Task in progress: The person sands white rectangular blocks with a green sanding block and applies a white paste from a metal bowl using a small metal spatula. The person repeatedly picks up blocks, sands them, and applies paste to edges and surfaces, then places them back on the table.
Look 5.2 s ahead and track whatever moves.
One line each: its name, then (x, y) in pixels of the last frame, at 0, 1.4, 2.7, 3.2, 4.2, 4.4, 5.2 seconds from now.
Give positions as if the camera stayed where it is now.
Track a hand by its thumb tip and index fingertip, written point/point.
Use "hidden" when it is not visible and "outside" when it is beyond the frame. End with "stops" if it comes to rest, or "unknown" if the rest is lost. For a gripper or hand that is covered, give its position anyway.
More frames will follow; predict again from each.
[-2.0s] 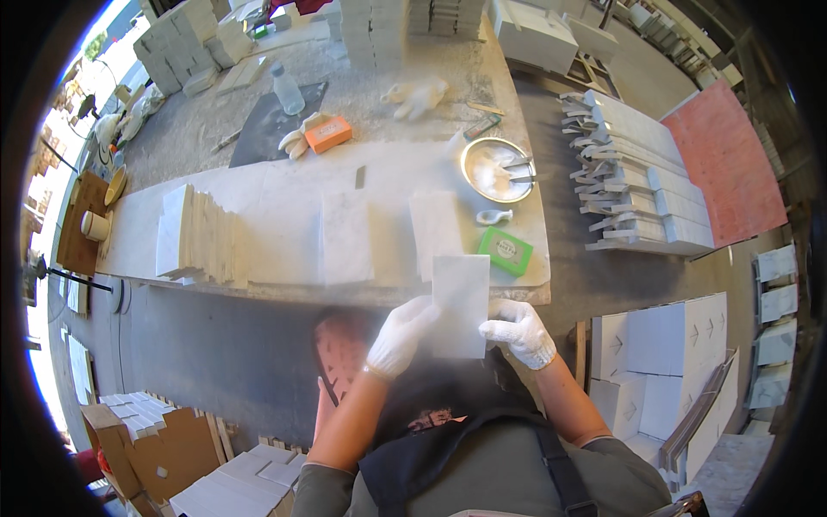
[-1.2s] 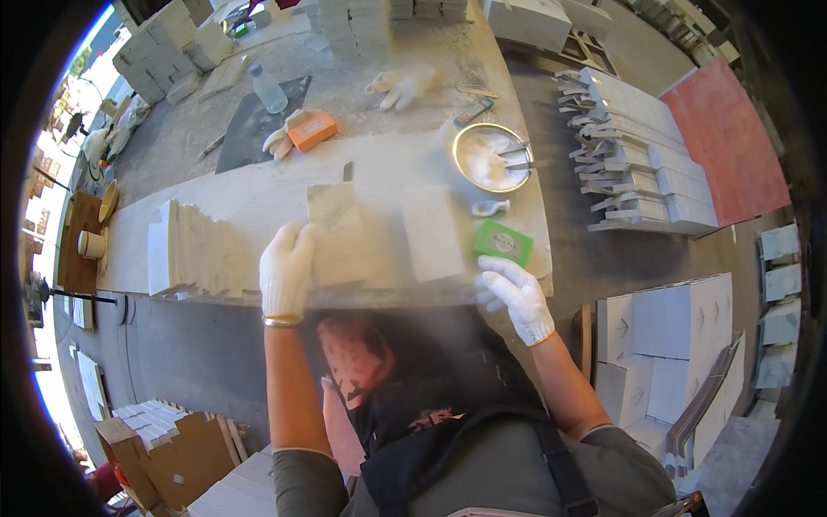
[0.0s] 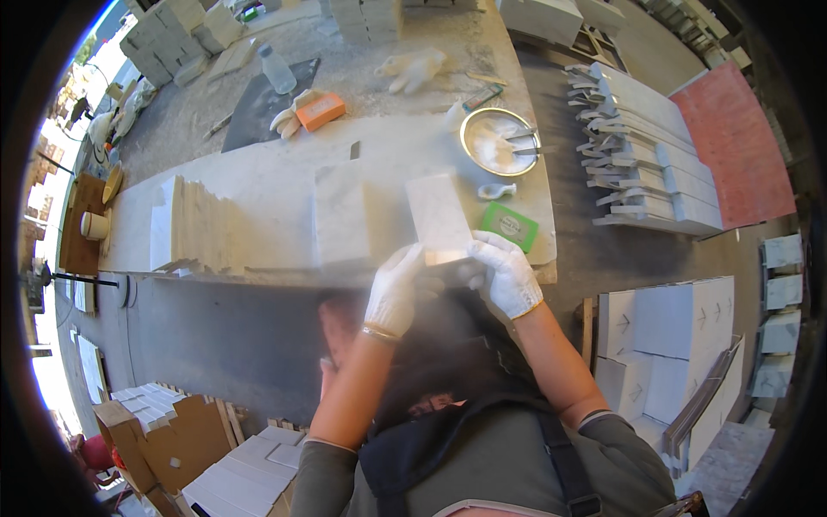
white marble tile: (439, 218) (442, 290) (339, 209) stops
white marble tile: hidden (436, 207) (436, 207) (447, 235) (429, 354) (442, 361) (467, 350)
left hand: (418, 244)/(428, 245) (412, 298)/(421, 291) (421, 274)/(416, 250) (445, 272)/(447, 276) (428, 341)/(428, 319) (434, 347)/(433, 325) (458, 350)/(451, 332)
right hand: (475, 246)/(463, 236) (507, 260)/(493, 261) (471, 274)/(465, 249) (478, 254)/(468, 254) (501, 290)/(485, 281) (489, 316)/(474, 298) (491, 321)/(479, 301)

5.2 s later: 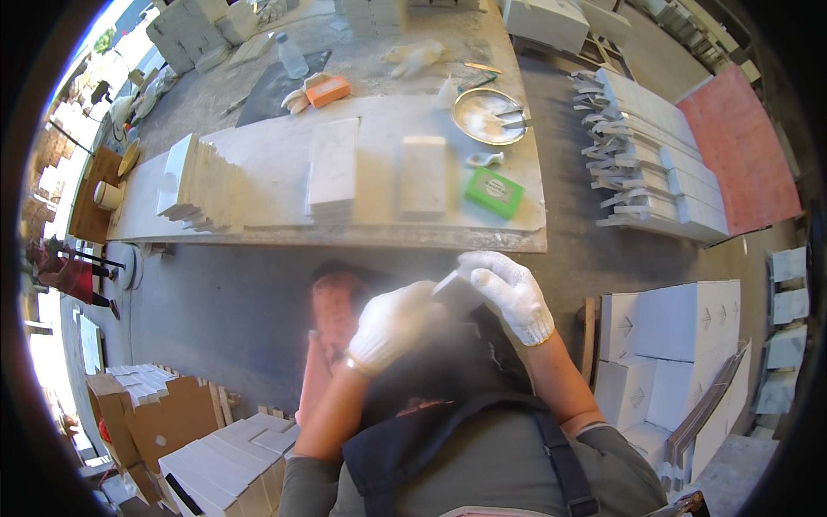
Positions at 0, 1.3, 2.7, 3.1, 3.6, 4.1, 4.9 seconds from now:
white marble tile: (446, 300) (432, 324) (394, 331) (393, 329) (383, 309) (366, 297) (403, 289)
green rectangular box: (494, 193) (494, 193) (487, 188) (447, 131) (408, 121) stops
left hand: (440, 310)/(436, 294) (431, 328)/(423, 316) (389, 334)/(385, 315) (394, 329)/(387, 310) (384, 314)/(378, 295) (356, 302)/(355, 287) (393, 297)/(387, 286)
right hand: (474, 276)/(464, 261) (494, 260)/(483, 254) (500, 215)/(506, 186) (462, 153)/(471, 124) (471, 146)/(475, 131) (545, 153)/(550, 149) (510, 133)/(510, 133)

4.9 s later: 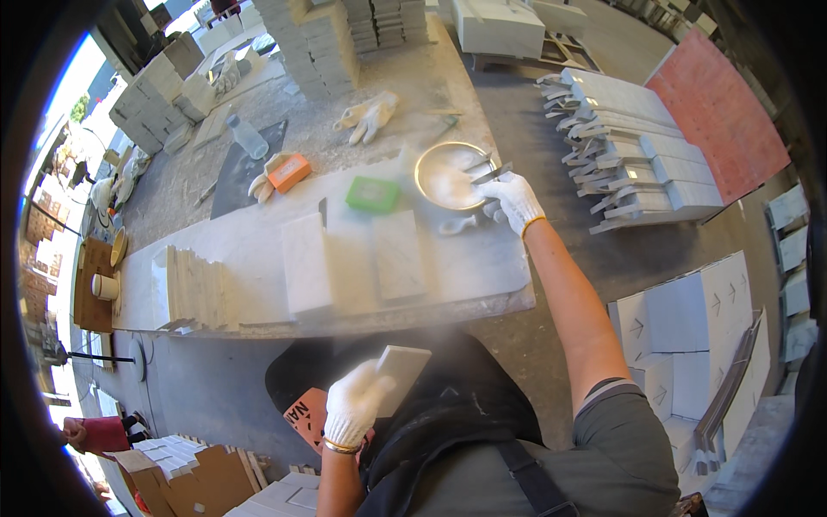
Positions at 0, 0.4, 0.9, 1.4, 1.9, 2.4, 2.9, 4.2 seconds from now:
white marble tile: (395, 377) (398, 375) (416, 355) (457, 310) (454, 306) (451, 305) (455, 288) (455, 278)
metal bowl of white paste: (455, 176) (507, 196) (477, 244) stops
small metal spatula: (491, 174) (544, 199) (517, 242) (506, 242) (504, 245) (493, 237) (499, 225) (495, 229)
left hand: (390, 380)/(383, 368) (392, 377)/(387, 367) (415, 359)/(409, 346) (458, 310)/(446, 303) (451, 296)/(446, 292) (452, 293)/(445, 290) (454, 278)/(443, 273) (454, 269)/(450, 266)
right hand: (480, 186)/(480, 183) (534, 211)/(535, 206) (511, 257)/(506, 246) (514, 242)/(515, 232) (527, 245)/(526, 243) (510, 238)/(504, 232) (520, 225)/(513, 222) (514, 233)/(506, 223)

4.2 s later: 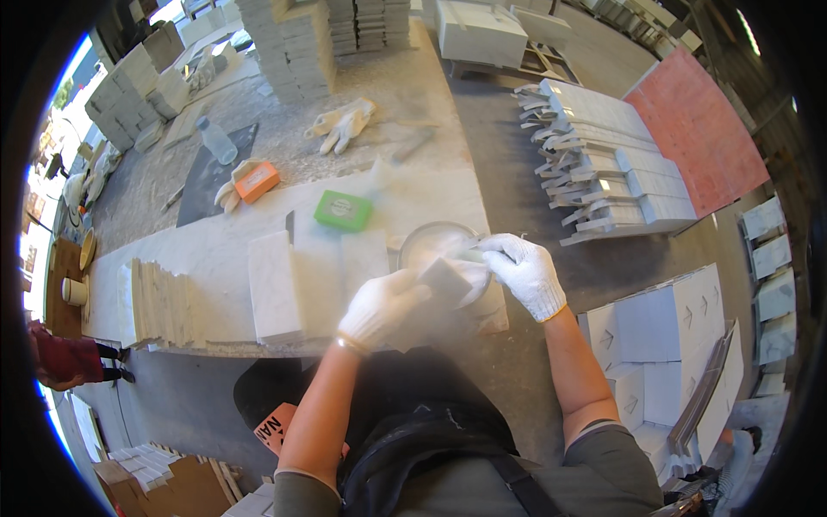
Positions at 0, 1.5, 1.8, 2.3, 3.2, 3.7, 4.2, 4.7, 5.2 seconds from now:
small metal spatula: (470, 255) (471, 246) (471, 254) (467, 251) (462, 245) (459, 260) (467, 255) (485, 268) (485, 268)
small white squeeze bottle: (377, 174) (377, 174) (377, 174) (377, 174) (377, 174) (377, 174) (377, 174) (386, 174) (446, 188)
left hand: (426, 292)/(421, 287) (423, 291)/(419, 286) (423, 292)/(419, 286) (421, 292)/(418, 289) (421, 292)/(417, 290) (421, 291)/(417, 291) (423, 291)/(420, 288) (431, 286)/(426, 291) (439, 274)/(430, 275)
right hand: (488, 256)/(481, 245) (486, 248)/(478, 238) (487, 254)/(481, 247) (484, 252)/(475, 248) (482, 248)/(471, 239) (484, 258)/(473, 252) (481, 256)/(488, 246) (393, 183)/(390, 159) (445, 175)/(442, 164)

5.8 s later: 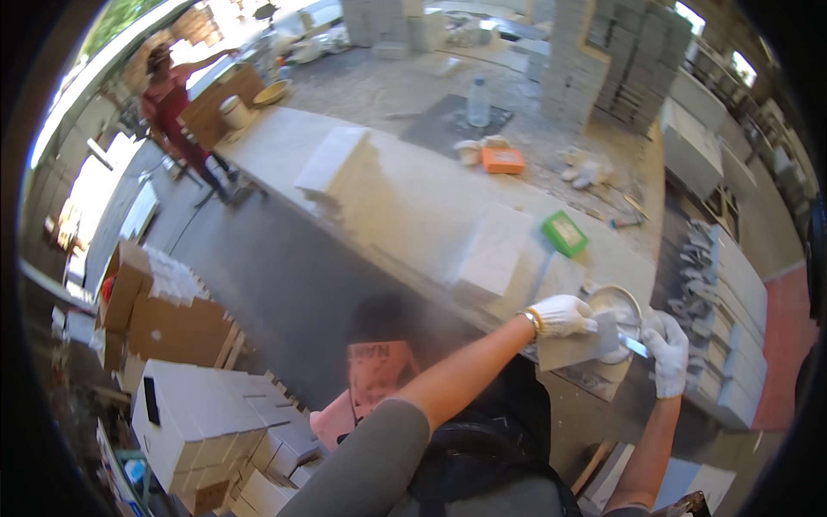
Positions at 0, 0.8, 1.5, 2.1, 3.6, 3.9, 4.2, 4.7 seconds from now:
white marble tile: (575, 343) (570, 343) (568, 341) (569, 344) (566, 360) stops
small white squeeze bottle: (650, 328) (638, 322) (640, 322) (635, 256) hidden hidden hidden hidden
left hand: (594, 329)/(582, 329) (585, 329)/(576, 329) (583, 330)/(575, 327) (580, 331)/(571, 325) (579, 346)/(566, 343) stops
right hand: (648, 332)/(649, 314) (624, 338)/(630, 324) (628, 337)/(629, 323) (615, 268)/(625, 249) (636, 337)/(635, 331) (645, 338)/(642, 331) stops

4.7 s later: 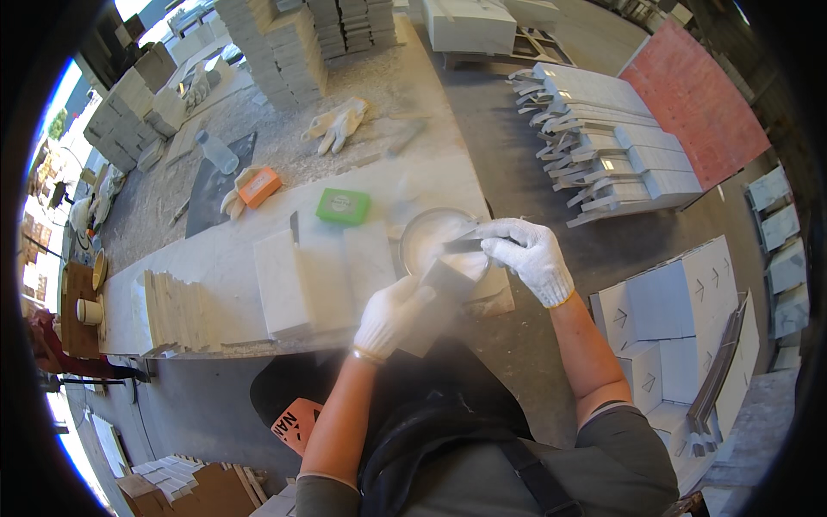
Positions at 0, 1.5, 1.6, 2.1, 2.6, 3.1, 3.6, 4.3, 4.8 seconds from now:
small white squeeze bottle: hidden hidden hidden (433, 177) (478, 225) (469, 239) (469, 238) (456, 193) (419, 183)
right hand: (487, 244)/(479, 234) (479, 197)/(494, 182) (455, 181)/(466, 160) (432, 200)/(425, 185) (480, 244)/(471, 224) (476, 259)/(465, 242) (474, 259)/(462, 242) (462, 210)/(453, 188) (420, 196)/(408, 174)

